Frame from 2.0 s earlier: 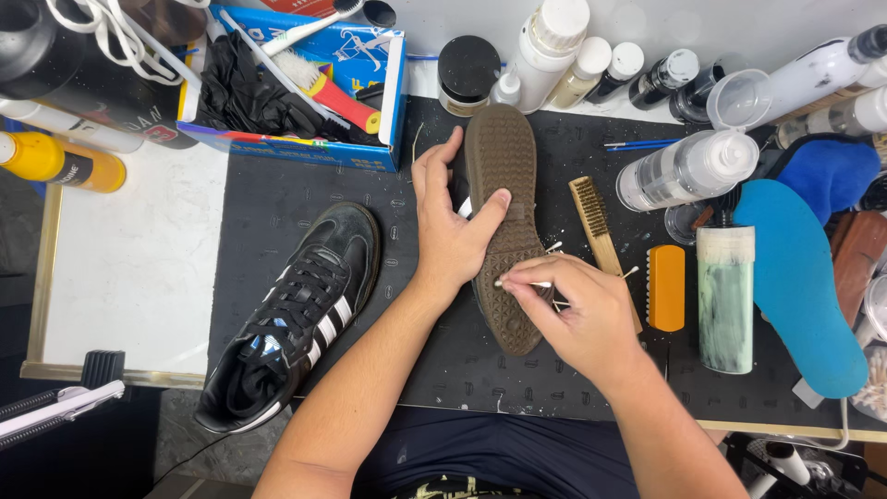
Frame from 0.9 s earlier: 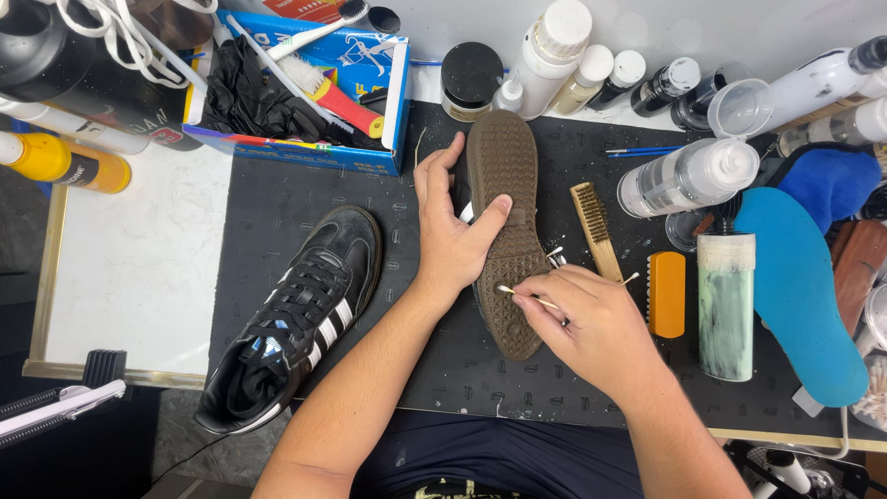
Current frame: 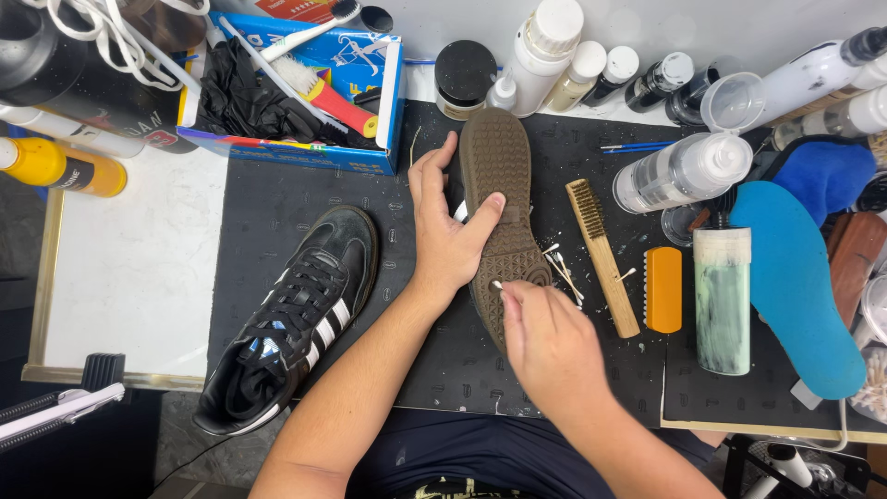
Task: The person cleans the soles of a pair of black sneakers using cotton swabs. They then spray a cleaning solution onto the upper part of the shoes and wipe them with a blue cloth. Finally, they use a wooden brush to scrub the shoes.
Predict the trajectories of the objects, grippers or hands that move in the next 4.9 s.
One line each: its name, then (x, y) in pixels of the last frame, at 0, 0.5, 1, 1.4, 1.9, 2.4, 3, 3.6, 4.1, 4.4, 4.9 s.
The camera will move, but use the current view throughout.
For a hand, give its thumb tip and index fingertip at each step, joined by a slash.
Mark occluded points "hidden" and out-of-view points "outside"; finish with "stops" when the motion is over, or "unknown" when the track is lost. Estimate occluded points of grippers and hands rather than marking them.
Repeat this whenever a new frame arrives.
cotton swab: (514, 295) (527, 296) (802, 166) (783, 192) (523, 295) (517, 294) (519, 284) (523, 281) (526, 295) (520, 298) (525, 307)
right hand: (506, 303)/(514, 294) (520, 299)/(523, 279) (820, 166)/(837, 171) (787, 187)/(807, 201) (525, 309)/(530, 299) (507, 298)/(515, 292) (511, 296)/(512, 285) (515, 295)/(518, 282) (518, 303)/(525, 298) stops

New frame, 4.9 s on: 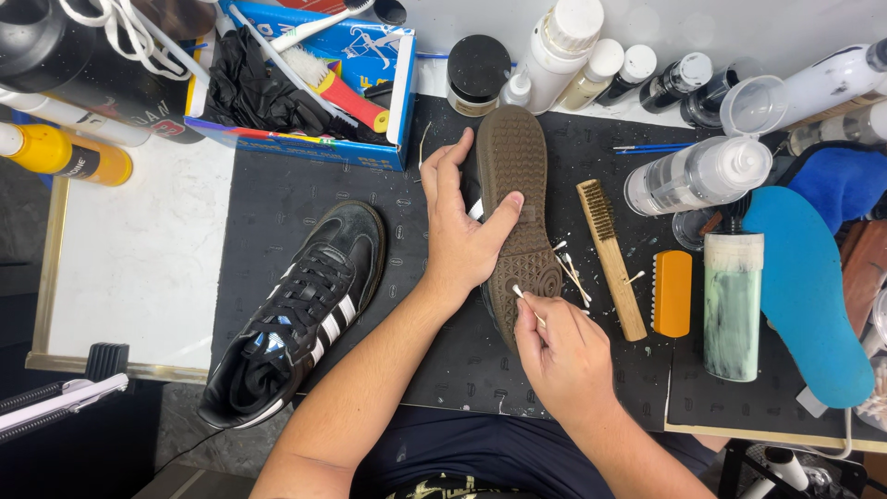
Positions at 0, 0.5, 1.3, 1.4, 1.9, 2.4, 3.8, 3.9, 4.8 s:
black sneaker with brown sole: (517, 229) (516, 231) (513, 230) (513, 230) (510, 229) (498, 233) (508, 224) stops
cotton swab: (532, 309) (529, 303) (527, 294) (533, 293) (549, 294) (528, 343) (545, 346) (545, 347) (551, 335)
left hand: (516, 198)/(468, 133) (515, 199)/(467, 135) (509, 197)/(463, 136) (511, 198)/(462, 135) (506, 195)/(460, 134) (494, 248)/(444, 144) (503, 199)/(446, 125) stops
right hand: (521, 306)/(529, 302) (519, 300)/(526, 298) (516, 295)/(524, 292) (521, 287)/(526, 283) (536, 290)/(537, 284) (524, 347)/(525, 334) (534, 346)/(539, 338) (533, 344)/(541, 339) (541, 342)/(549, 333)

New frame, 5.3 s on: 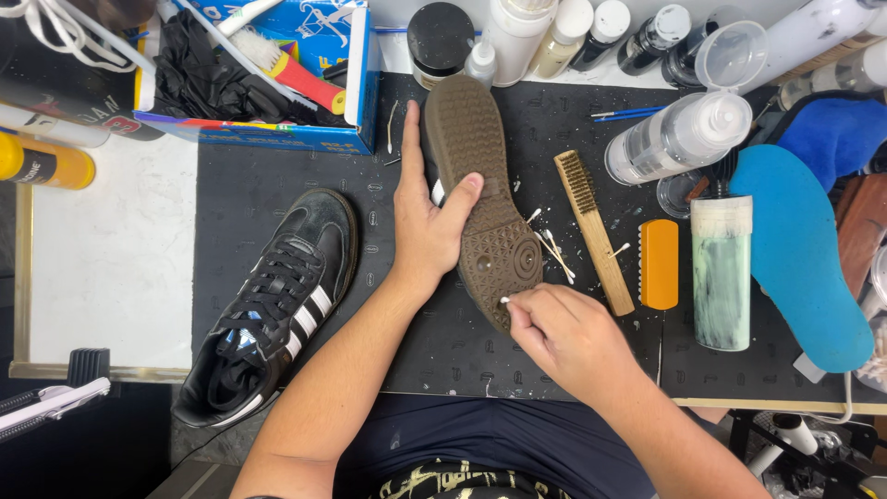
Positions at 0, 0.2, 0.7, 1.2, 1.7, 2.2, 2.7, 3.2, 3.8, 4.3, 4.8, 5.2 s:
black sneaker with brown sole: (478, 202) (476, 202) (478, 204) (475, 205) (461, 206) (458, 209) (451, 211) stops
cotton swab: (524, 305) (530, 304) (527, 305) (533, 320) (562, 301) (641, 247) (643, 186) stops
cotton swab: (554, 287) (554, 287) (554, 287) (554, 287) (554, 287) (554, 287) (548, 278) (763, 195) (788, 173) (528, 300) (521, 289) (524, 283)
left hand: (476, 174)/(409, 97) (474, 178)/(408, 103) (474, 178)/(408, 102) (465, 180)/(407, 103) (434, 187)/(411, 101) (428, 193)/(412, 100) (422, 191)/(407, 98) (417, 190)/(400, 99) (423, 193)/(404, 107) (424, 189)/(401, 105) (431, 197)/(390, 117) (430, 195)/(385, 121)
right hand: (515, 315)/(521, 307) (520, 314)/(524, 306) (517, 309)/(519, 301) (526, 321)/(530, 317) (550, 300)/(554, 298) (639, 245)/(643, 241) (555, 288)/(558, 275) (763, 196)/(769, 199) (772, 164)/(772, 161) (516, 303)/(522, 292) (514, 292)/(523, 287) (517, 281)/(528, 277)

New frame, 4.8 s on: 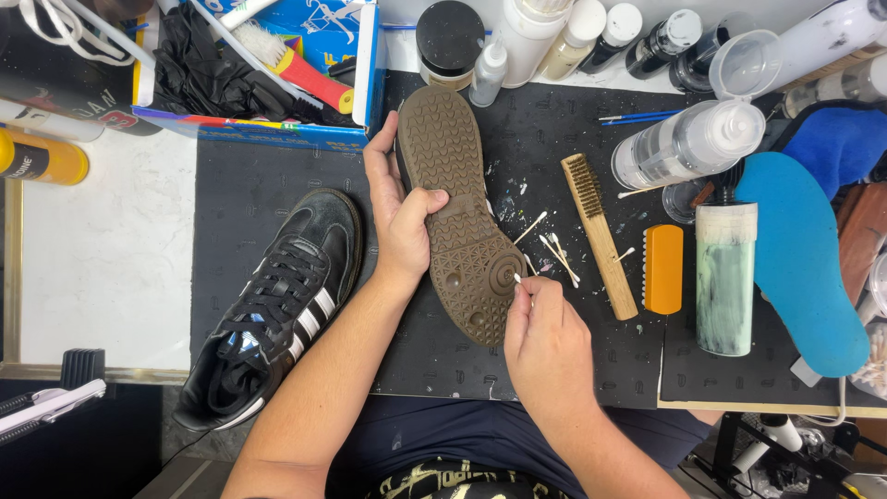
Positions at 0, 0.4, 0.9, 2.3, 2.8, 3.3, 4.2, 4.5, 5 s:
cotton swab: (527, 291) (530, 284) (536, 267) hidden (521, 260) (521, 265) (522, 272) (556, 287) (566, 277)
left hand: (437, 197)/(396, 114) (436, 195)/(390, 118) (435, 197)/(396, 116) (442, 194)/(397, 116) (448, 192)/(401, 116) (449, 191)/(402, 114) (455, 191)/(404, 115) (443, 194)/(400, 114) (420, 196)/(412, 104)
right hand: (520, 293)/(528, 288) (521, 282)/(532, 278) (528, 264)/(534, 256) (524, 289)/(520, 267) (524, 274)/(527, 260) (523, 293)/(530, 277) (533, 299)/(532, 277) (543, 286)/(544, 275) (547, 290)/(549, 265)

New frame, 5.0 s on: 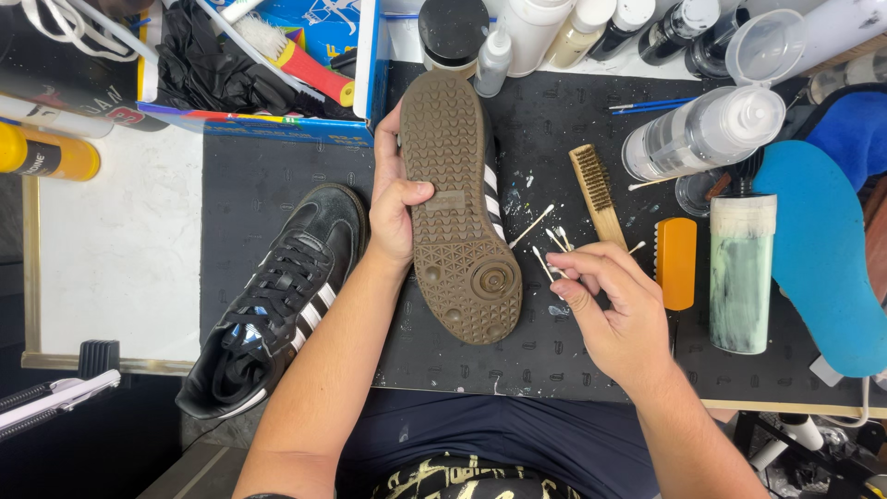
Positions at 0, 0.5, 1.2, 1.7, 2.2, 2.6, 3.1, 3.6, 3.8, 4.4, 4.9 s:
black sneaker with brown sole: (456, 207) (456, 208) (462, 209) (463, 213) (469, 212) (464, 210) (413, 305) (440, 306) stops
cotton swab: (571, 274) (571, 280) (552, 287) (545, 284) (509, 294) (547, 246) hidden hidden hidden hidden hidden
left hand: (422, 190)/(415, 97) (419, 191)/(415, 94) (432, 197)/(412, 95) (432, 189)/(408, 97) (446, 164)/(410, 102) (431, 181)/(422, 98) (157, 428)/(290, 240) (412, 381)/(347, 319) (392, 348)/(357, 272) (319, 386)/(336, 353) (391, 383)/(394, 375)
right hand: (552, 288)/(554, 262) (555, 290)/(559, 270) (551, 291)/(564, 291) (537, 285)/(540, 276) (508, 299)/(507, 286) (539, 291)/(558, 247) (523, 290)/(537, 257) (543, 292)/(523, 218) (542, 302)/(551, 242) (503, 307)/(521, 236) (506, 300)/(528, 231)

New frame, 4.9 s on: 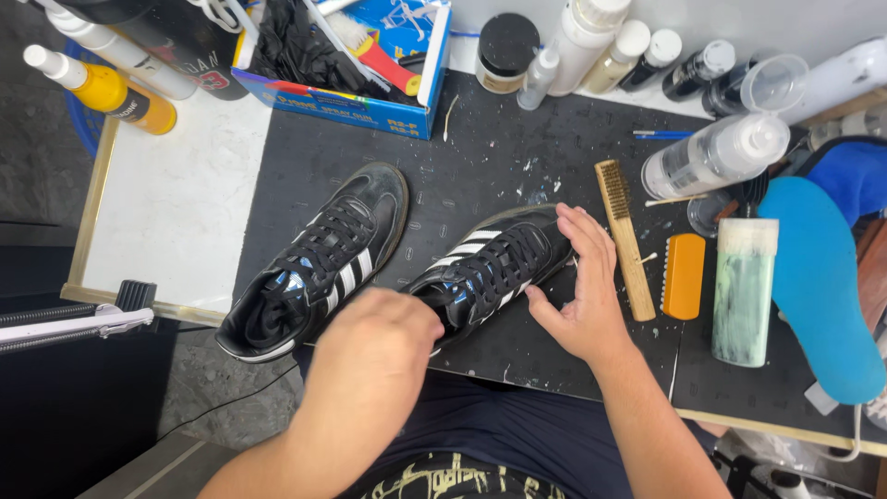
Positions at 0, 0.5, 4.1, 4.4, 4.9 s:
black sneaker with brown sole: (485, 274) (488, 275) (465, 230) stops
bunch of used cotton swabs: hidden hidden (601, 227) (636, 240) (725, 239)
dark blue spray bottle with white top: hidden hidden hidden outside (742, 357)
left hand: (432, 335)/(436, 329) (419, 327)/(422, 322) (587, 248)/(592, 227) (620, 248)/(619, 238) (623, 247)/(623, 232)

